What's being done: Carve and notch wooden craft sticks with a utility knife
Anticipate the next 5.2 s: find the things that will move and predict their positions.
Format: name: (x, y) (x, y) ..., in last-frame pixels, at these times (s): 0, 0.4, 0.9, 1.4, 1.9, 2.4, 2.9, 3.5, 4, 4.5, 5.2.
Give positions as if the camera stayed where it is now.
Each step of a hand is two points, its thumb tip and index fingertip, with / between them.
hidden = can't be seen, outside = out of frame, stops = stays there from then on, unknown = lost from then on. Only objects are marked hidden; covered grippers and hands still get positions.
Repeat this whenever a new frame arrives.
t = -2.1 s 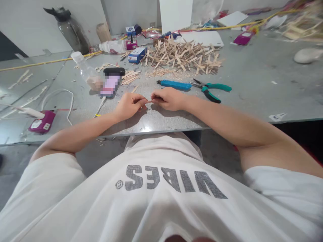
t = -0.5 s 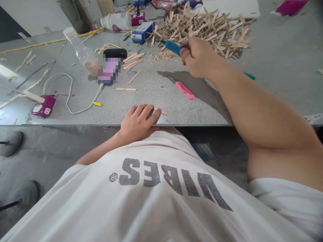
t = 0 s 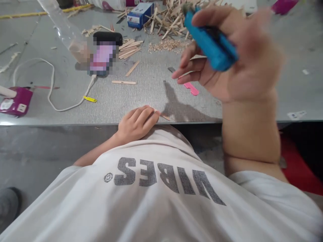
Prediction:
blue utility knife: (209, 40) (217, 97) (200, 111) (203, 106) (197, 102) (211, 104) (220, 103) (206, 113) (209, 111) (208, 117) (203, 115)
wooden craft stick: (161, 115) (162, 112) (160, 116) (161, 116) (162, 115) (161, 113) (160, 110) stops
left hand: (150, 121)/(159, 114) (149, 117)/(157, 111) (150, 118)/(157, 114) (155, 118)/(161, 117) (151, 121)/(165, 118) (152, 118)/(165, 116) (153, 120)/(166, 117) (154, 119)/(162, 117) (155, 124)/(166, 118) (155, 125)/(167, 118) (158, 124)/(163, 120)
right hand: (236, 23)/(191, 27) (206, 99)/(209, 76) (175, 109)/(175, 105) (194, 97)/(174, 95) (175, 99)/(177, 92) (200, 86)/(186, 96) (225, 84)/(199, 101) (219, 106)/(188, 118) (222, 97)/(193, 114) (215, 109)/(191, 120) (191, 108)/(184, 119)

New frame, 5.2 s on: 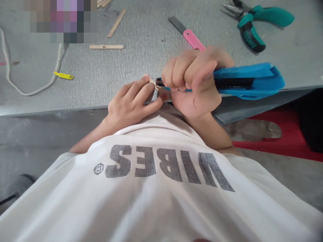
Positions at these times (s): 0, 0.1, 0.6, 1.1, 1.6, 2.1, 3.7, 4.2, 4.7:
blue utility knife: (222, 81) (223, 81) (222, 80) (222, 84) (222, 88) (222, 91) (225, 86) (226, 84) (222, 90)
left hand: (155, 104)/(160, 98) (154, 103)/(160, 98) (152, 104)/(161, 97) (156, 102)/(163, 89) (155, 98)/(163, 91) (153, 98)/(162, 91) (155, 99)/(163, 89) stops

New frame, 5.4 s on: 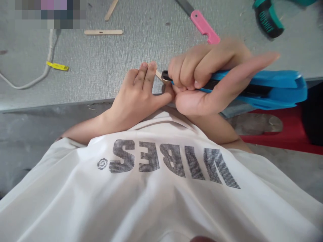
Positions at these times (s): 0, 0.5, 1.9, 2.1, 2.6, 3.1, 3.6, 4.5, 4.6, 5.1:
blue utility knife: (237, 85) (237, 90) (242, 88) (239, 84) (240, 81) (240, 82) (229, 78) (229, 80) (231, 81) (234, 83)
wooden craft stick: (160, 77) (161, 78) (159, 78) (157, 84) (156, 85) (156, 89) (154, 92) stops
left hand: (160, 93)/(166, 83) (159, 92)/(167, 82) (147, 96)/(151, 93) (145, 96)/(153, 93) (148, 97)/(151, 91) (156, 105)/(152, 94) (158, 107)/(158, 82) (154, 102)/(157, 86) stops

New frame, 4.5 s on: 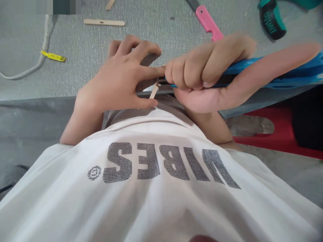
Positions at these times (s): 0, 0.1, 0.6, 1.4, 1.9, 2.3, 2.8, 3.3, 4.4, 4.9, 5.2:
blue utility knife: (245, 74) (245, 75) (246, 79) (253, 66) (252, 66) (246, 68) (246, 69) (241, 88) (254, 93) hidden hidden
wooden craft stick: (155, 89) (156, 90) (156, 89) (154, 88) (156, 83) (155, 85) (155, 85) (154, 85) (156, 83) (153, 77) (143, 71)
left hand: (156, 99)/(158, 83) (157, 98)/(159, 84) (156, 98)/(161, 82) (159, 101)/(167, 73) (156, 92)/(175, 66) (155, 93)/(161, 73) (157, 97)/(162, 78) (152, 97)/(163, 76) (154, 97)/(167, 66) (146, 74)/(144, 78) (140, 67)/(128, 76)

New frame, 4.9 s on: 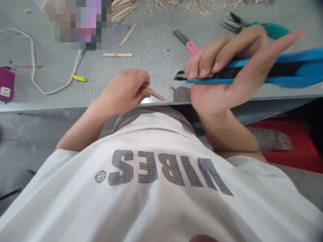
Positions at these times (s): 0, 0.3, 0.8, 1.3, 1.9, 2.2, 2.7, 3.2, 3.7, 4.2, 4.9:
blue utility knife: (250, 71) (207, 17) (189, 22) (180, 36) (173, 47) (163, 25) (163, 25) hidden hidden hidden hidden
wooden craft stick: (154, 93) (146, 89) (143, 88) (142, 89) outside outside outside outside outside outside (130, 3)
wooden craft stick with a slot: (118, 54) (118, 54) (118, 54) (118, 54) (118, 54) (112, 58) (145, 41) (123, 12) (131, 2) (132, 5) (132, 20)
left hand: (149, 91)/(147, 94) (144, 86)/(135, 92) (139, 86)/(130, 93) (135, 88)/(127, 94) outside/(93, 25) (108, 14)/(105, 25) (132, 5)/(119, 20) (129, 4)/(119, 15) (131, 17)/(130, 25) (125, 23)/(131, 26) (135, 14)/(124, 32)
right hand: outside/(190, 69) outside/(172, 48) outside/(165, 38) unknown

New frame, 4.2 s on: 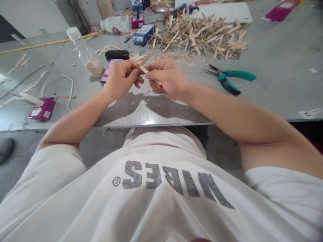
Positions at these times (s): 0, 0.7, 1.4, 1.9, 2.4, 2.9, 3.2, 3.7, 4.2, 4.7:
blue utility knife: hidden hidden hidden (197, 64) (211, 102) (199, 111) (199, 111) (198, 114) (190, 104) (197, 115)
wooden craft stick: (143, 61) (142, 64) (157, 124) (157, 122) (159, 123) (161, 124) (161, 125) (161, 125) (162, 122) (160, 121)
wooden craft stick with a slot: (145, 70) (144, 75) (148, 101) stops
left hand: (138, 73)/(143, 75) (145, 69)/(137, 77) (149, 119)/(154, 123) (151, 126)/(154, 119) (160, 133)/(155, 115) (160, 132)/(154, 117) (159, 129)/(153, 117) (160, 133)/(153, 117) (157, 129)/(153, 117) (155, 121)/(148, 116)

